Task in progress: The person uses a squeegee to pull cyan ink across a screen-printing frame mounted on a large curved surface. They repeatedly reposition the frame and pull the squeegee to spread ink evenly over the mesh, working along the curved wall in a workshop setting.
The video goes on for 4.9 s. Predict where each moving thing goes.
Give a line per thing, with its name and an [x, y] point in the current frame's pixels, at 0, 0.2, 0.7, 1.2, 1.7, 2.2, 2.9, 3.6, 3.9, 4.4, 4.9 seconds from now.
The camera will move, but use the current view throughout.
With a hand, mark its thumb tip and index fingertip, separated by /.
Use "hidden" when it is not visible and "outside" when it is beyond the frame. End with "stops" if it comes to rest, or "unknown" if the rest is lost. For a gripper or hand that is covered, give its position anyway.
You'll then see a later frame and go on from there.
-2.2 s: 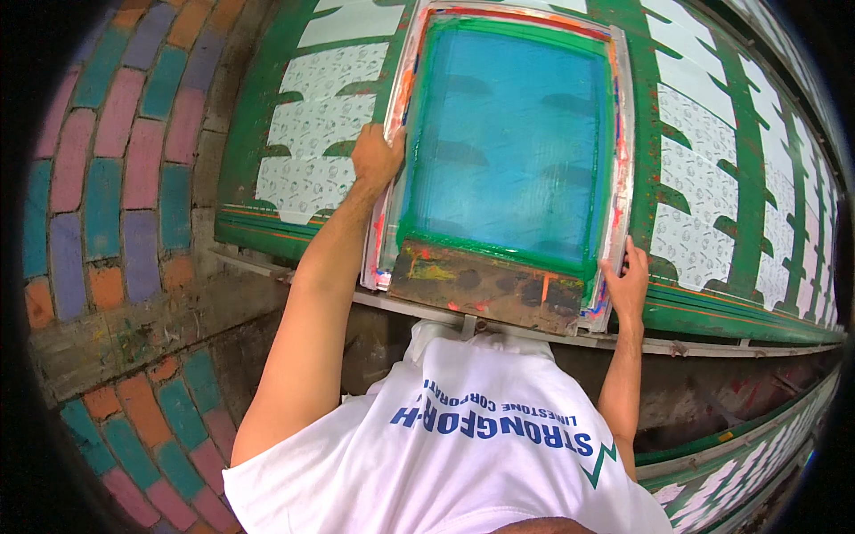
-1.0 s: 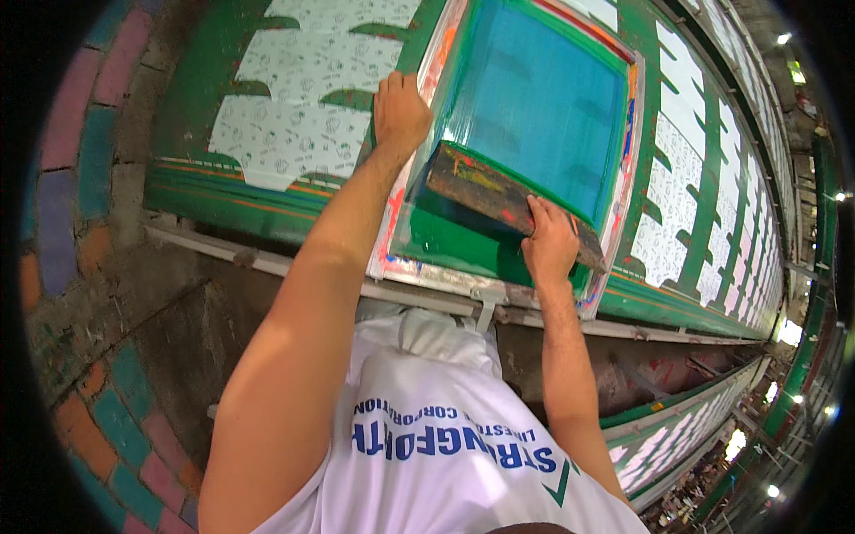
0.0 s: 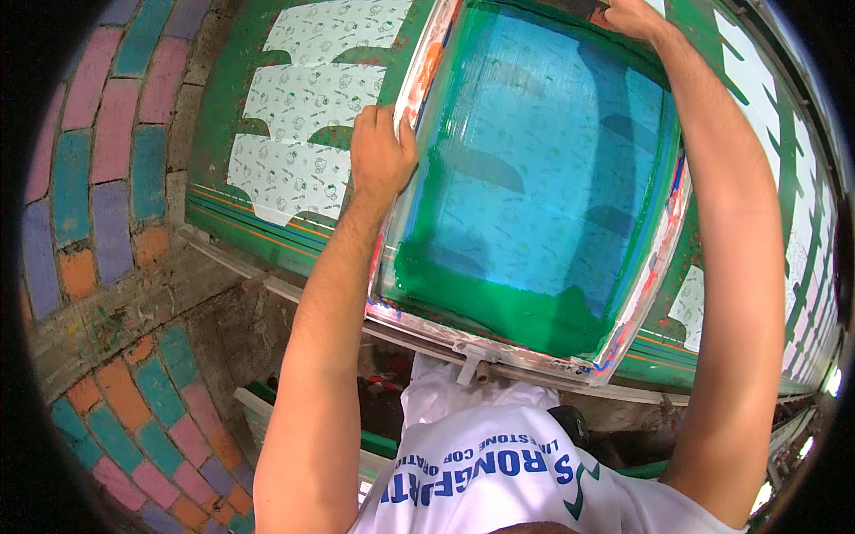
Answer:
screen-printing frame with blue mesh: [532, 167] [534, 179] [540, 181] [541, 193] [538, 180] [549, 183] [560, 166] [714, 247] [720, 254] [713, 260] [705, 267]
paint-stained wooden squeegee: [588, 8] [577, 23] [528, 266] [507, 311] [481, 327] [472, 322] [460, 328] [635, 363] [641, 364] [639, 360] [646, 356]
left hand: [405, 121]/[393, 108] [404, 118]/[394, 106] [412, 107]/[407, 99] [432, 116]/[403, 96] [417, 113]/[391, 95] [404, 112]/[381, 97] [394, 114]/[376, 111] [634, 181]/[613, 166] [652, 203]/[635, 193] [653, 213]/[635, 209] [656, 207]/[643, 204]
right hand: [613, 21]/[605, 19] [601, 40]/[595, 35] [545, 286]/[532, 262] [518, 338]/[508, 312] [517, 377]/[519, 339] [609, 314]/[638, 297] [619, 331]/[650, 310] [717, 346]/[731, 330] [715, 351]/[731, 335] [712, 352]/[728, 337] [665, 400]/[678, 374]

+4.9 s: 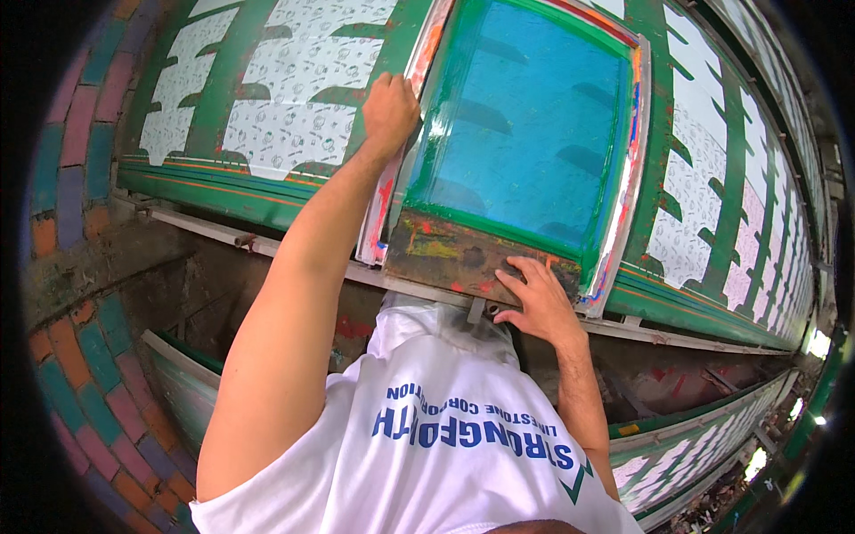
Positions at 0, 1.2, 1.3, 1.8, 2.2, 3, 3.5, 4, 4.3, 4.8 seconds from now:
screen-printing frame with blue mesh: [518, 140] [521, 132] [519, 129] [520, 126] [517, 139] [521, 141] [524, 139] [528, 134] [529, 134] [571, 128]
paint-stained wooden squeegee: [481, 263] [544, 72] [550, 44] [552, 7] [538, 58] [505, 244] [482, 277] [475, 275] [475, 277] [498, 281]
left hand: [410, 84]/[403, 89] [413, 89]/[404, 95] [409, 90]/[401, 96] [404, 87]/[399, 89] [404, 86]/[400, 90] [428, 89]/[404, 80] [416, 87]/[395, 86] [406, 87]/[388, 85] [403, 88]/[385, 83] [422, 75]/[397, 80]
right hand: [510, 310]/[509, 268] [556, 78]/[549, 64] [562, 48]/[549, 35] [569, 12]/[567, 11] [557, 64]/[551, 62] [527, 265]/[516, 241] [507, 309]/[498, 272] [598, 250]/[615, 237] [591, 251]/[613, 234] [629, 254]/[645, 244]

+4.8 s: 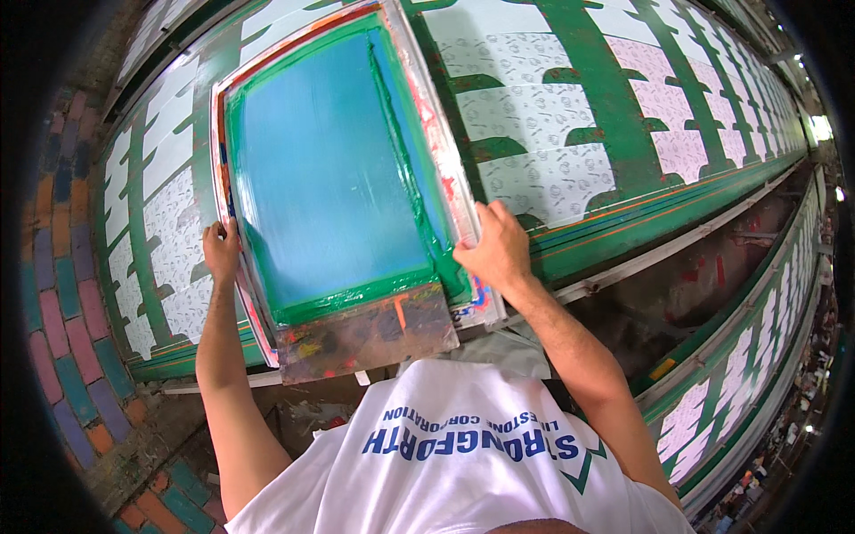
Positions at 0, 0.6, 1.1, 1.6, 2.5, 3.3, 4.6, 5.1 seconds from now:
screen-printing frame with blue mesh: [334, 176] [518, 127] [531, 135] [530, 144] [528, 152] [522, 144] [526, 158] [529, 149]
paint-stained wooden squeegee: [367, 335] [544, 267] [551, 268] [548, 267] [566, 250] [503, 74] [514, 43] [554, 164]
left hand: [232, 220]/[225, 233] [399, 137]/[380, 152] [416, 148]/[395, 163] [422, 152]/[406, 168] [416, 150]/[413, 153] [415, 161]/[410, 160] [409, 165]/[406, 163] [411, 157]/[407, 157]
right hand: [463, 240]/[477, 217] [623, 189]/[628, 165] [629, 195]/[632, 172] [625, 197]/[632, 172] [605, 260]/[584, 243] [519, 75]/[501, 69] [525, 40]/[522, 40] [569, 167]/[552, 159]

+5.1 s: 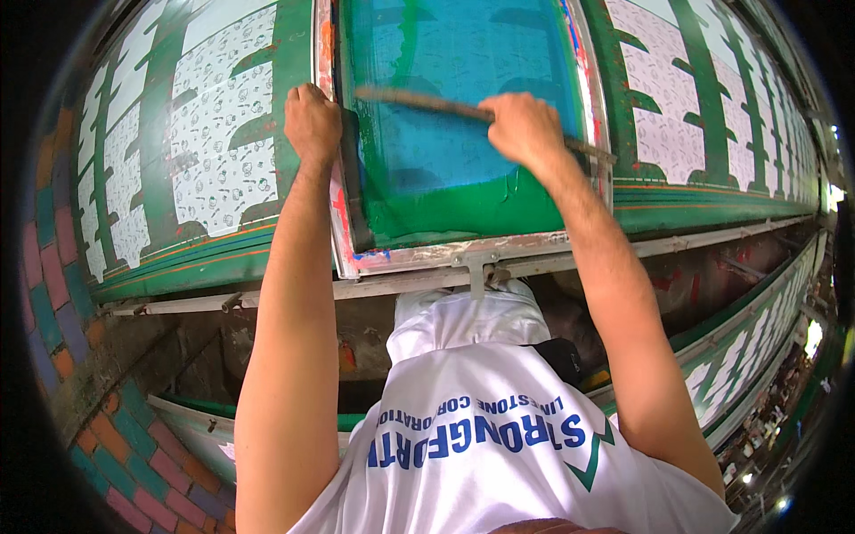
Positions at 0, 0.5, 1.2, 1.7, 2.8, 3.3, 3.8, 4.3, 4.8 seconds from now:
screen-printing frame with blue mesh: [465, 96] [466, 107] [475, 99] [470, 89] [639, 90] [660, 111] [654, 116] [652, 120] [657, 110]
paint-stained wooden squeegee: [488, 116] [483, 215] [487, 247] [478, 251] [639, 214] [656, 230] [650, 231] [658, 226] [655, 182]
left hand: [319, 94]/[317, 94] [339, 82]/[318, 92] [323, 86]/[307, 101] [318, 91]/[301, 102] [527, 31]/[505, 36] [578, 72]/[559, 75] [575, 78]/[559, 85] [588, 77]/[570, 80] [580, 72]/[570, 75]
right hand: [500, 121]/[483, 109] [503, 224]/[478, 198] [585, 190]/[595, 164] [579, 174]/[595, 153] [692, 167]/[697, 154] [704, 183]/[709, 168] [703, 182]/[709, 168] [684, 241]/[678, 225] [681, 191]/[675, 171]

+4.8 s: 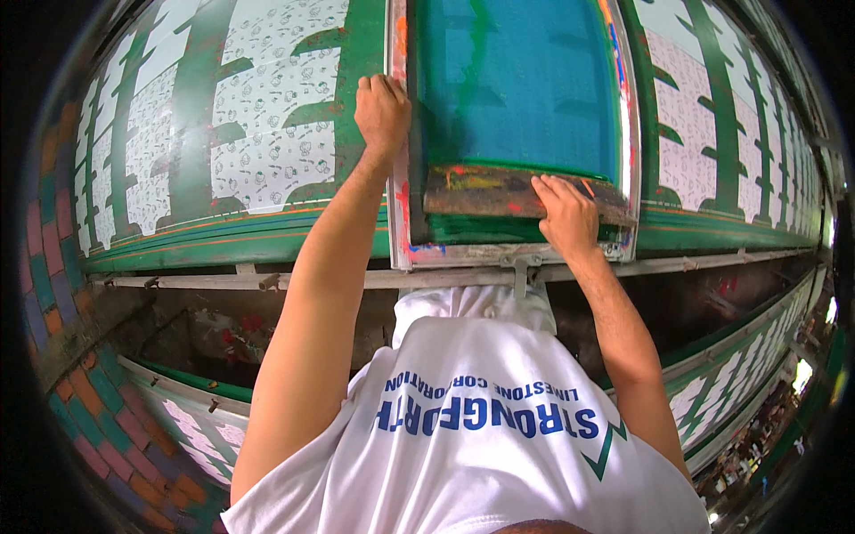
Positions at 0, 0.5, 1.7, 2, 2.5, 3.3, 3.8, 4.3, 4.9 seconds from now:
screen-printing frame with blue mesh: [518, 104] [512, 102] [515, 120] [517, 109] [518, 107] [521, 98] [567, 82] [670, 120] [679, 130]
paint-stained wooden squeegee: [528, 195] [512, 9] [526, 132] [529, 211] [521, 242] [513, 252] [548, 246] [663, 240] [670, 247]
left hand: [392, 78]/[388, 84] [388, 87]/[383, 92] [384, 79]/[381, 83] [393, 75]/[384, 81] [401, 79]/[377, 82] [389, 84]/[372, 94] [403, 61]/[383, 66] [604, 84]/[590, 85] [622, 103]/[610, 104]
right hand: [552, 206]/[538, 180] [529, 10]/[516, 4] [552, 132]/[537, 128] [554, 218]/[536, 201] [547, 261]/[526, 229] [609, 191]/[627, 173] [651, 185]/[665, 165] [709, 196]/[714, 184] [708, 205]/[714, 192]

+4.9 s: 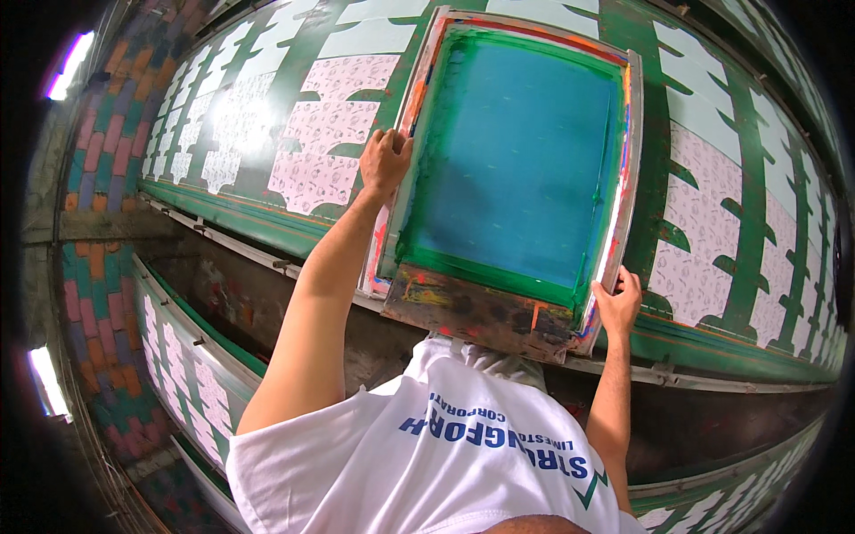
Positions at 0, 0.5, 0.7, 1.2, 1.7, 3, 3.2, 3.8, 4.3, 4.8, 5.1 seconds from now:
screen-printing frame with blue mesh: [514, 167] [515, 176] [514, 179] [512, 191] [514, 175] [508, 174] [506, 171] [513, 187] [510, 188] [514, 188] [513, 181]
paint-stained wooden squeegee: [478, 314] [480, 314] [480, 314] [489, 307] [509, 241] [535, 54] [528, 48] [513, 144] [488, 294] [503, 276] [503, 253]
left hand: [412, 141]/[398, 143] [416, 147]/[402, 152] [420, 146]/[405, 147] [431, 147]/[412, 139] [419, 143]/[414, 143] [409, 154]/[403, 152] [404, 151]/[402, 147] [407, 143]/[405, 142] [418, 141]/[413, 141] stops
right hand: [598, 283]/[620, 267] [596, 284]/[620, 267] [590, 283]/[618, 264] [507, 326]/[492, 297] [519, 254]/[509, 228] [545, 59]/[531, 49] [538, 53]/[526, 43] [525, 139]/[504, 138] [499, 298]/[487, 276] [510, 280]/[497, 262] [513, 251]/[499, 239]

